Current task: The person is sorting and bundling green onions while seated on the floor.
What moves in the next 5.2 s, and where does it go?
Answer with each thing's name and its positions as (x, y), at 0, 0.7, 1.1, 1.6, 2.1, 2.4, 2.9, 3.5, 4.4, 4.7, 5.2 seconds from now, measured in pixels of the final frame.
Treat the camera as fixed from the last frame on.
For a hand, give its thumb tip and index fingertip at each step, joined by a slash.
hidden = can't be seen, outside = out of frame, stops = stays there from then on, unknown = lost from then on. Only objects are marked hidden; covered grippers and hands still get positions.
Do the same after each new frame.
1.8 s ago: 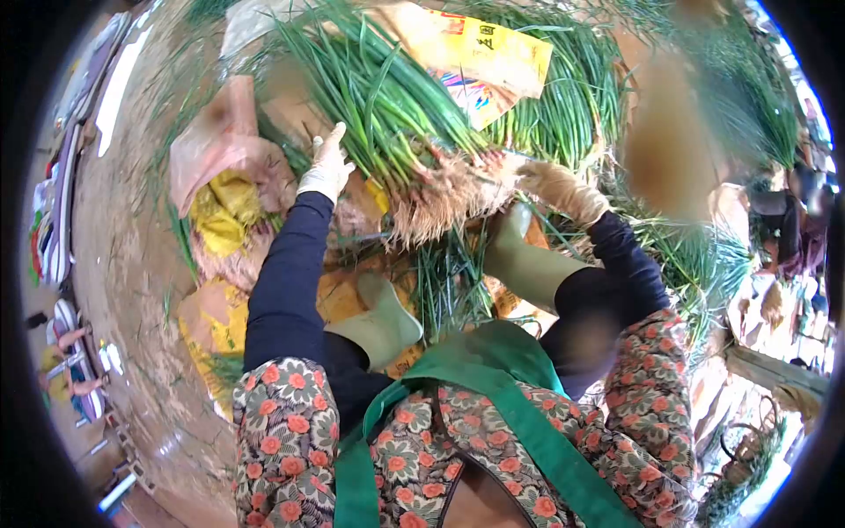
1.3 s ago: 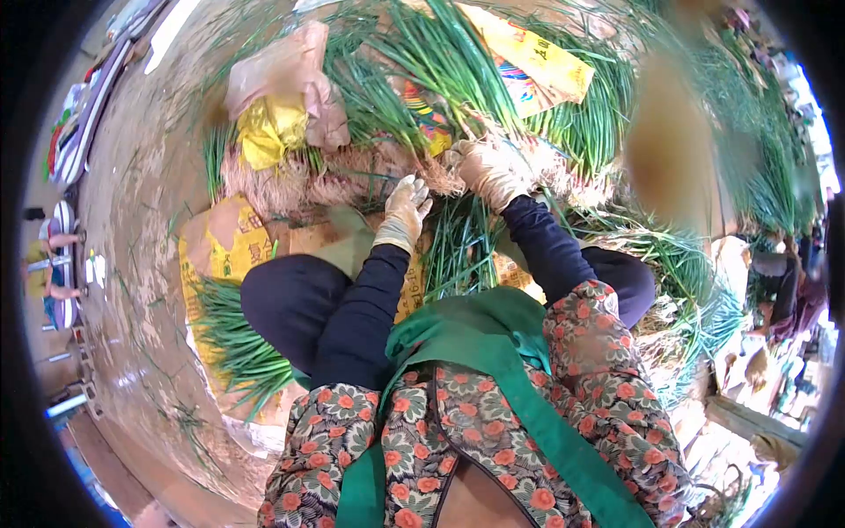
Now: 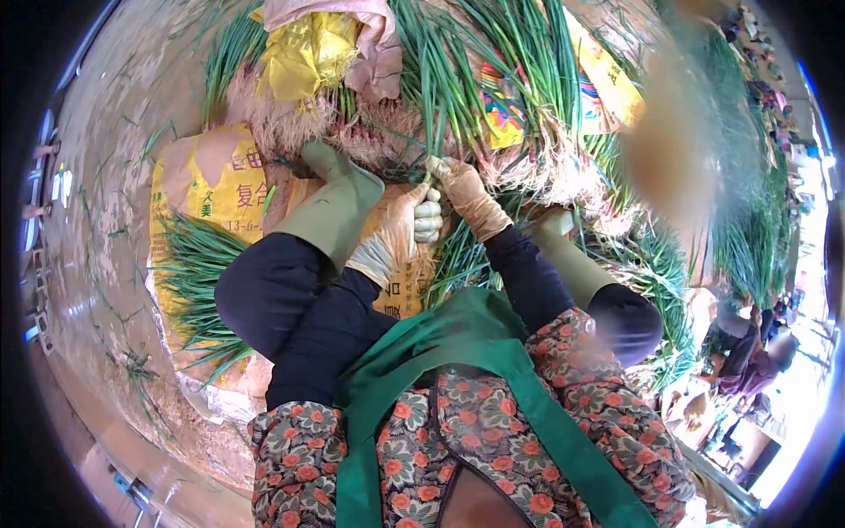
bunch of cleaned green onions: (433, 132) (387, 140) (383, 141) (399, 144) (399, 146) (386, 142) (408, 150) stops
left hand: (427, 188)/(435, 201) (385, 181)/(389, 204) (403, 184)/(407, 178) (412, 192)/(412, 190) (409, 188)/(408, 189) (401, 181)/(410, 184) (433, 199)/(427, 195) (425, 190)/(427, 198) (410, 179)/(425, 190) (424, 184)/(432, 185) (430, 186)/(441, 185)
right hand: (427, 166)/(421, 170) (436, 208)/(432, 203) (446, 177)/(457, 179) (418, 149)/(405, 165) (426, 142)/(417, 151) (456, 210)/(461, 183) (441, 212)/(442, 213) (436, 178)/(431, 192) (421, 226)/(416, 224) (441, 148)/(456, 145) (460, 160)/(446, 169)

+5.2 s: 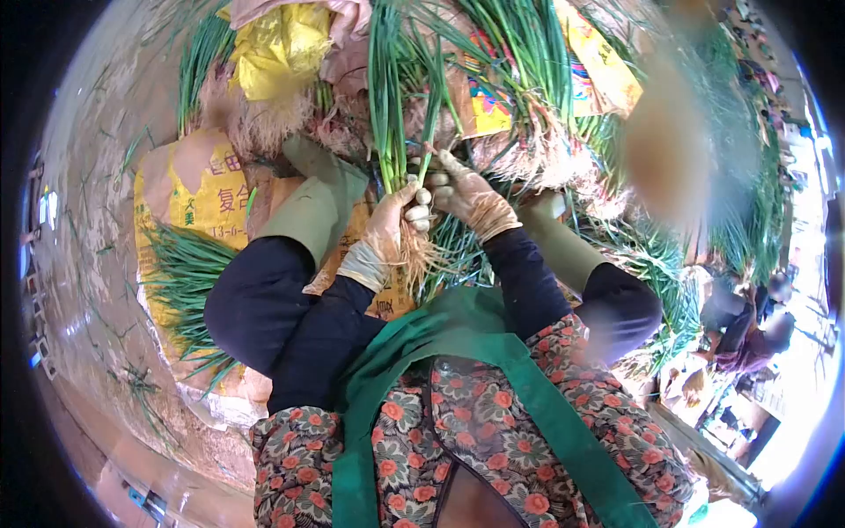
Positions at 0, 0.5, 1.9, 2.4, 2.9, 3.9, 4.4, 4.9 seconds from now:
bunch of cleaned green onions: (392, 145) (391, 129) (414, 140) (409, 143) (416, 147) (392, 133) (415, 145) (433, 147)
left hand: (414, 184)/(425, 181) (410, 169)/(431, 165) (436, 185)/(445, 183) (432, 184)/(438, 186) (444, 197)/(441, 192) (424, 179)/(431, 177) (444, 190)/(453, 191) (457, 199)/(463, 203)
right hand: (445, 153)/(430, 164) (483, 184)/(485, 192) (455, 232)/(453, 216) (469, 151)/(455, 158) (462, 153)/(454, 157) (461, 205)/(458, 191) (459, 223)/(463, 216) (481, 180)/(471, 197)

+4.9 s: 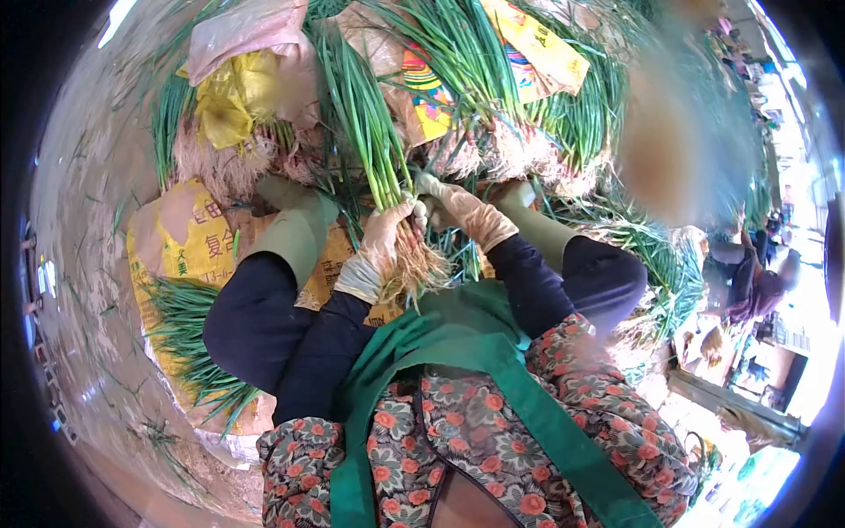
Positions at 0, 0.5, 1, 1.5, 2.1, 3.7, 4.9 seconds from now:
left hand: (408, 201)/(416, 203) (400, 185)/(411, 180) (416, 196)/(422, 200) (400, 194)/(407, 202) (392, 190)/(404, 191) (417, 211)/(416, 215) (418, 186)/(425, 186)
right hand: (429, 179)/(423, 197) (502, 134)/(504, 143) (447, 204)/(448, 191) (465, 207)/(469, 200) (411, 213)/(410, 208) (419, 193)/(418, 195) (471, 150)/(479, 151)

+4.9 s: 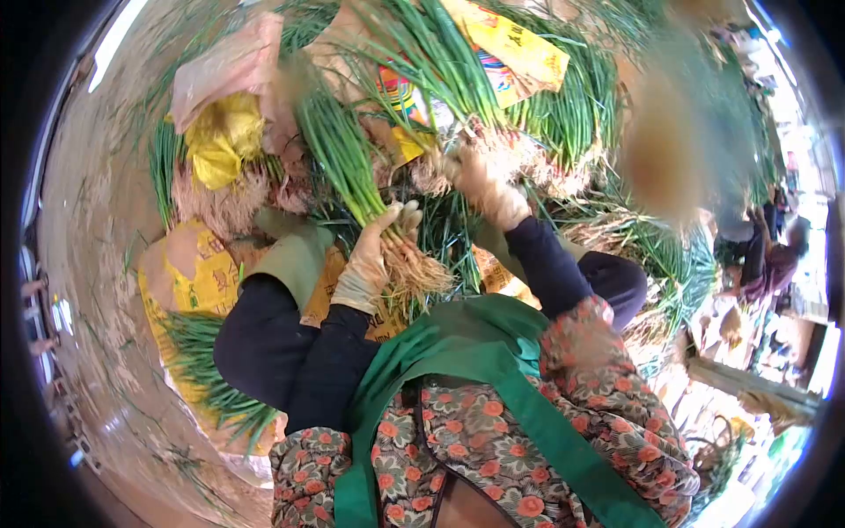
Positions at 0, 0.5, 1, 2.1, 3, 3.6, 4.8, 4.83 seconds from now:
bunch of cleaned green onions: (350, 178) (368, 187) (360, 181) (365, 192) (365, 191) (366, 182) (359, 185) (359, 186)
left hand: (394, 212)/(403, 210) (406, 221)/(412, 225) (398, 219)/(402, 220) (399, 224)/(410, 225) (391, 216)/(407, 223) (396, 213)/(401, 212) (383, 215)/(393, 215) (382, 215)/(394, 216)
right hand: (440, 169)/(452, 168) (408, 198)/(418, 200) (441, 159)/(450, 159) (422, 183)/(412, 192) (410, 222)/(412, 227) (425, 226)/(424, 215) (662, 233)/(665, 224) (661, 238)/(662, 230)

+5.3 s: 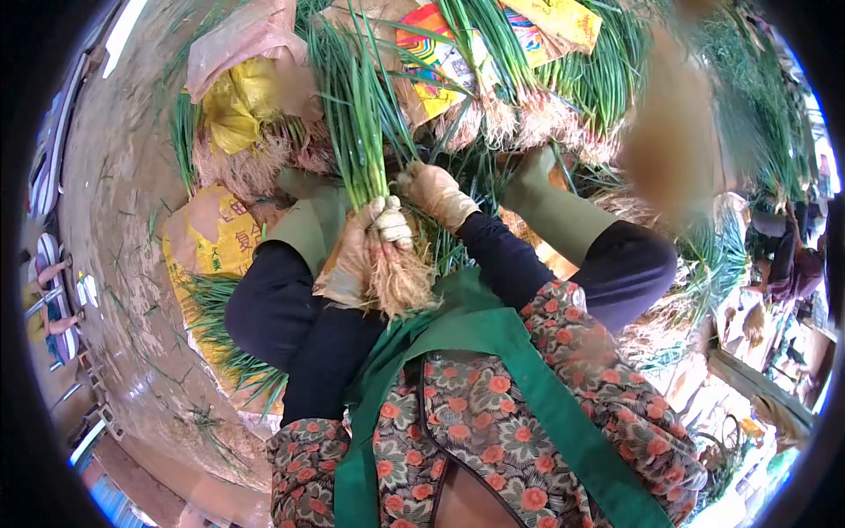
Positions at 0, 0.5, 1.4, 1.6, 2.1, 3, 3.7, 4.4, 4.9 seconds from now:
bunch of cleaned green onions: (362, 165) (369, 157) (372, 153) (372, 152) (383, 154) (361, 153) (362, 136) (381, 147) (382, 150)
left hand: (376, 200)/(392, 203) (385, 188)/(403, 190) (402, 189)/(409, 189) (400, 186)/(408, 186) (412, 197)/(418, 193) (368, 181)/(378, 186) (388, 169)/(398, 165) (417, 183)/(422, 190) (420, 188)/(425, 192)
right hand: (401, 182)/(403, 187) (422, 213)/(422, 206) (436, 167)/(449, 163) (446, 191)/(454, 184) (437, 157)/(441, 169) (422, 156)/(419, 141) (491, 95)/(499, 96) (424, 150)/(431, 149) (411, 154)/(425, 148)

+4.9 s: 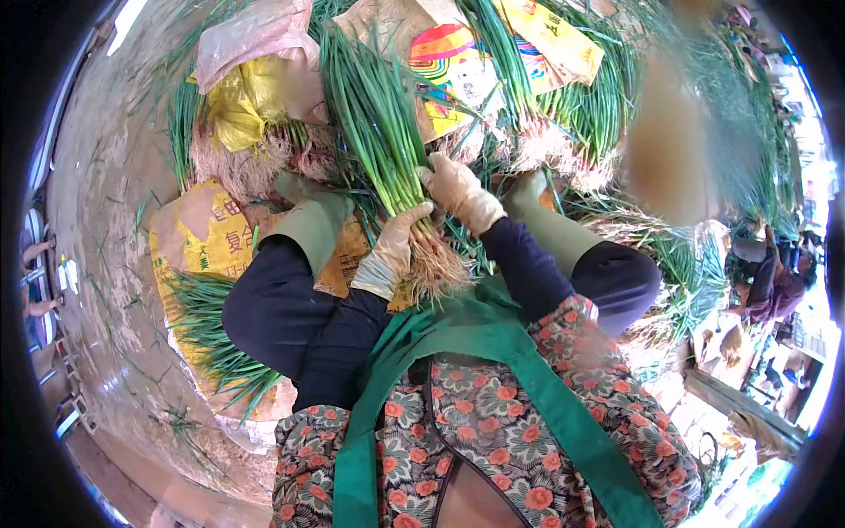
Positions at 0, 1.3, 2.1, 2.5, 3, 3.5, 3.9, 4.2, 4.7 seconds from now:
bunch of cleaned green onions: (392, 165) (394, 166) (389, 153) (389, 140) (378, 146) (371, 145) (389, 157) stops
pile of uncleaned green onions: (510, 71) (510, 71) (510, 71) (518, 66) (491, 63) (481, 43) (487, 71) stops
left hand: (428, 205)/(432, 209) (394, 198)/(403, 207) (357, 215)/(368, 211) (410, 181)/(422, 178) (401, 181)/(412, 175) (396, 180)/(412, 175) (421, 190)/(433, 194) (417, 194)/(424, 200) (408, 194)/(418, 187)
right hand: (420, 171)/(433, 166) (454, 162)/(451, 165) (467, 226)/(472, 223) (551, 113)/(541, 105) (508, 150)/(507, 140) (470, 117)/(480, 117) (448, 231)/(442, 215) (417, 151)/(410, 158) (466, 144)/(451, 153)

